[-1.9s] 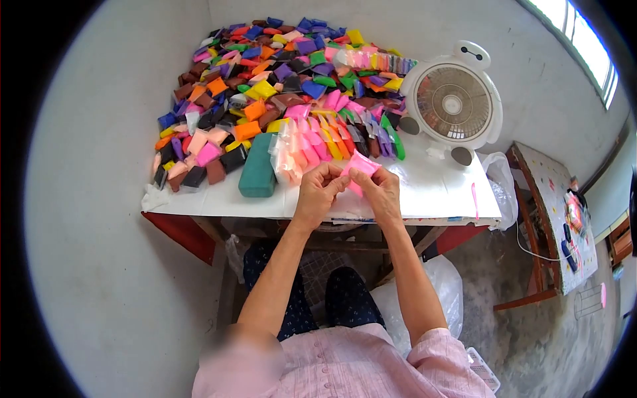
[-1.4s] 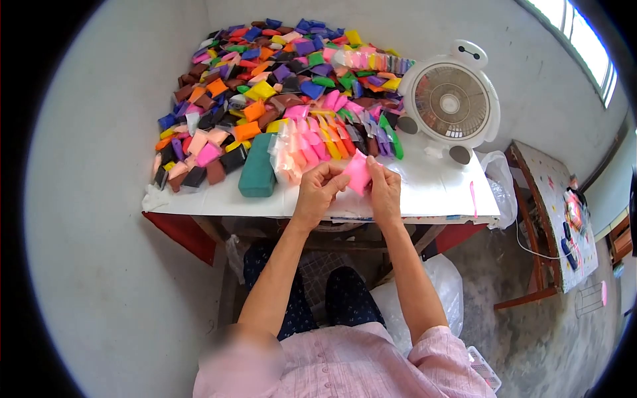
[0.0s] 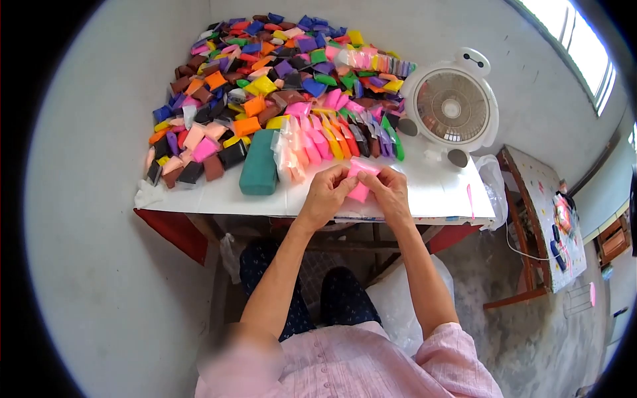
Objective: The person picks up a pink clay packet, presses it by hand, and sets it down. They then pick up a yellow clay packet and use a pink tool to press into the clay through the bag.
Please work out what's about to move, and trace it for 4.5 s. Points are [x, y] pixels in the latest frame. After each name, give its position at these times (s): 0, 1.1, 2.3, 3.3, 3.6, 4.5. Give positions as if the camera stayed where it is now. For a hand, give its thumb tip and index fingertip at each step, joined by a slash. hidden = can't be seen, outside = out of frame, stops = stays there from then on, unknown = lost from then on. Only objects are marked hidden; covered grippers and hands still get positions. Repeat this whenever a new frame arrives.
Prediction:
light pink clay packet: [361, 180] [368, 179] [368, 173] [306, 164] stops
left hand: [354, 180]/[353, 183] [355, 183]/[349, 183] [354, 180]/[353, 175] [301, 191]/[305, 183] [299, 189]/[302, 178] [301, 196]/[303, 186]
right hand: [362, 173]/[364, 181] [375, 159]/[373, 162] [386, 171]/[379, 184] [309, 174]/[322, 169] [309, 177]/[320, 171] [321, 185]/[327, 179]

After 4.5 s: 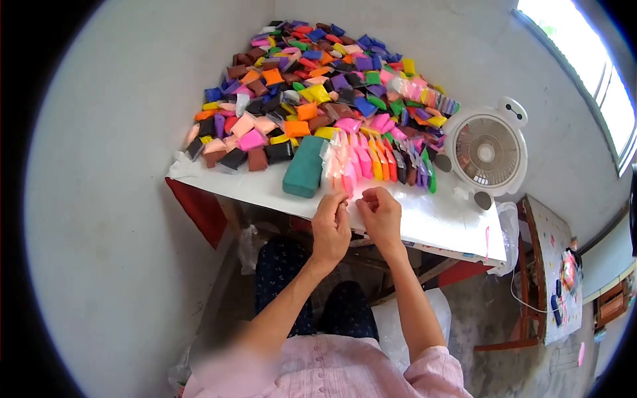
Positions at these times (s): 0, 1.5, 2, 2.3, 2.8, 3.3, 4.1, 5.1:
bright pink clay packet: [252, 139] [360, 194] [414, 205] [400, 204] stops
left hand: [342, 206]/[346, 197] [356, 200]/[356, 181] [405, 199]/[406, 190] [401, 192]/[403, 186] [398, 188]/[400, 183] [396, 197]/[398, 190] [401, 197]/[401, 192] [395, 191]/[396, 190]
right hand: [360, 200]/[367, 196] [387, 192]/[380, 177] [410, 198]/[408, 201] [398, 205]/[400, 211] [398, 203]/[401, 206] [396, 204]/[400, 210] stops

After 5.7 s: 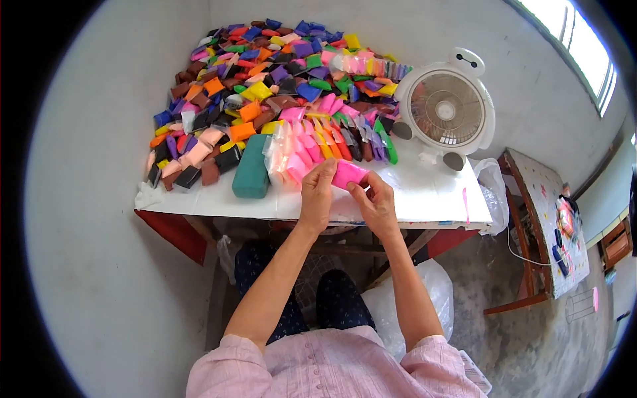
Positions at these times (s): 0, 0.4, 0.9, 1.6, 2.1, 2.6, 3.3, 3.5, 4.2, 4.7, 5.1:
bright pink clay packet: [348, 176] [346, 178] [350, 178] [357, 183] [351, 172] [368, 177] [366, 178] [366, 179] [352, 180] [357, 183] [358, 175]
left hand: [332, 163]/[345, 165] [345, 171]/[342, 166] [347, 181]/[345, 164] [357, 189]/[358, 179] [354, 183]/[350, 176] [345, 188]/[345, 174] [349, 190]/[347, 187] [350, 192]/[347, 187] [344, 191]/[338, 193] [347, 195]/[340, 195] [340, 191]/[339, 186]
right hand: [350, 185]/[355, 182] [362, 186]/[364, 174] [352, 177]/[361, 176] [356, 179]/[358, 176] [369, 165]/[371, 169] [374, 170]/[369, 179] [367, 168]/[367, 172] [363, 169]/[370, 165] [362, 194]/[370, 193] [364, 196]/[373, 200] [366, 183]/[371, 192]

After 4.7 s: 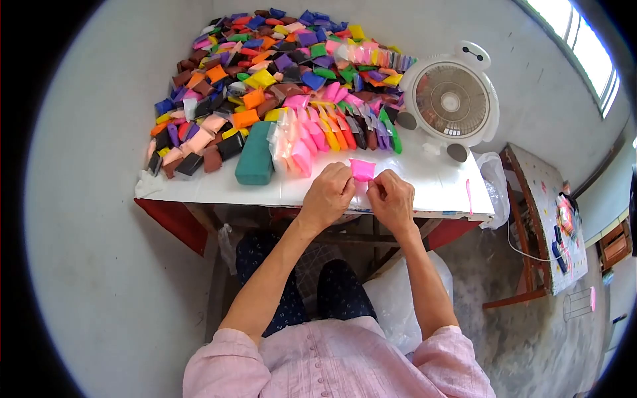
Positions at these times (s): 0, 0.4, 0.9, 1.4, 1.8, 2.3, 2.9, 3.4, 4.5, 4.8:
bright pink clay packet: [362, 170] [363, 162] [345, 161] [315, 151] stops
yellow clay packet: [234, 132] [234, 132] [234, 132] [234, 132] [234, 132] [234, 132] [234, 132] [234, 132] [280, 124] [361, 154]
left hand: [353, 182]/[346, 182] [347, 177]/[346, 173] [308, 187]/[310, 177] [304, 185]/[308, 177] [305, 188]/[308, 177] [308, 193]/[308, 181] [226, 140]/[227, 134] [236, 135]/[234, 129] [266, 133]/[270, 118] [356, 161]/[356, 151]
right hand: [370, 184]/[378, 187] [373, 170]/[376, 180] [345, 171]/[356, 170] [315, 164]/[326, 160] [313, 165]/[322, 161] [344, 169]/[353, 169] [342, 170]/[349, 171] [342, 170]/[349, 171] [343, 161]/[350, 169] [372, 158]/[368, 163]

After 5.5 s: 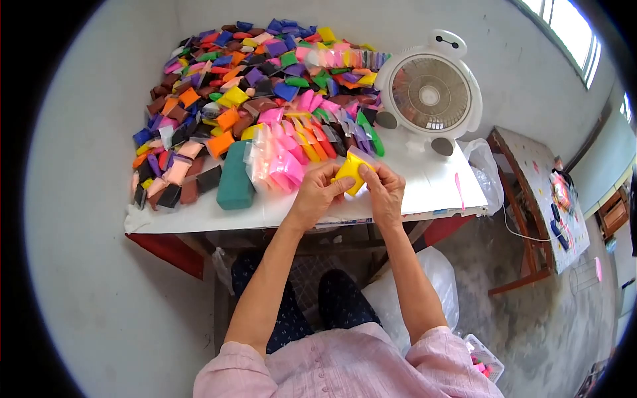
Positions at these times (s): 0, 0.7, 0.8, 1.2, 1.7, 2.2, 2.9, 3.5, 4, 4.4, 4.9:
yellow clay packet: [353, 172] [354, 182] [354, 182] [351, 187] [358, 203] [361, 204] [354, 199] [352, 203] [354, 201] [363, 203] [371, 210]
pink plastic sculpting tool: [459, 191] [459, 191] [459, 191] [459, 191] [457, 187] [442, 180] [406, 193] [376, 195] [397, 197] [386, 208] [394, 217]
left hand: [352, 178]/[353, 178] [357, 189]/[355, 187] [356, 189]/[355, 186] [347, 186]/[349, 184] [358, 197]/[355, 191] [366, 200]/[363, 192] [362, 197]/[361, 189] [362, 201]/[362, 191] [360, 199]/[360, 190] [363, 197]/[365, 182] [369, 209]/[368, 192]
right hand: [361, 166]/[359, 176] [356, 171]/[355, 177] [360, 169]/[357, 176] [371, 173]/[366, 178] [457, 193]/[464, 192] [450, 191]/[449, 185] [403, 201]/[405, 204] [377, 202]/[381, 205] [399, 205]/[399, 205] [379, 211]/[379, 219] [382, 221]/[379, 221]

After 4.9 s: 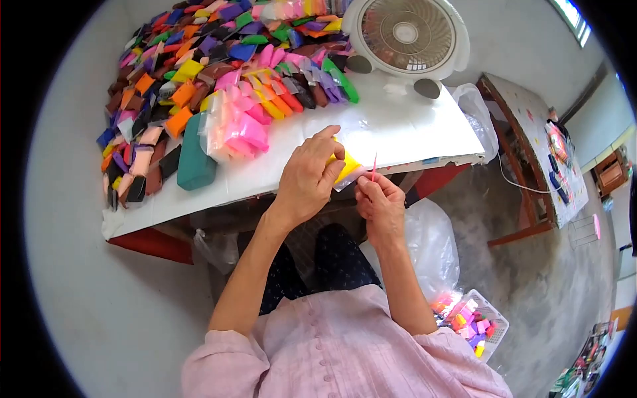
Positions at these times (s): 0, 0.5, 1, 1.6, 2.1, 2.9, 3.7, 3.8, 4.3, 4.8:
yellow clay packet: [344, 165] [345, 167] [344, 167] [346, 161] [347, 154] [346, 154] [339, 152] stops
left hand: [343, 165]/[339, 144] [353, 179]/[346, 141] [352, 177]/[344, 149] [352, 176]/[348, 164] [354, 165]/[354, 149] [356, 163]/[353, 158] [356, 165]/[352, 159] [356, 166]/[352, 159] [354, 165]/[354, 153] [353, 163]/[353, 154]
right hand: [361, 177]/[357, 177] [365, 176]/[357, 174] [364, 176]/[355, 175] [361, 173]/[353, 176] [395, 177]/[390, 181] [374, 183]/[377, 169] [367, 176]/[372, 178] [367, 174]/[373, 179] [381, 166]/[387, 170] [383, 168]/[388, 171]

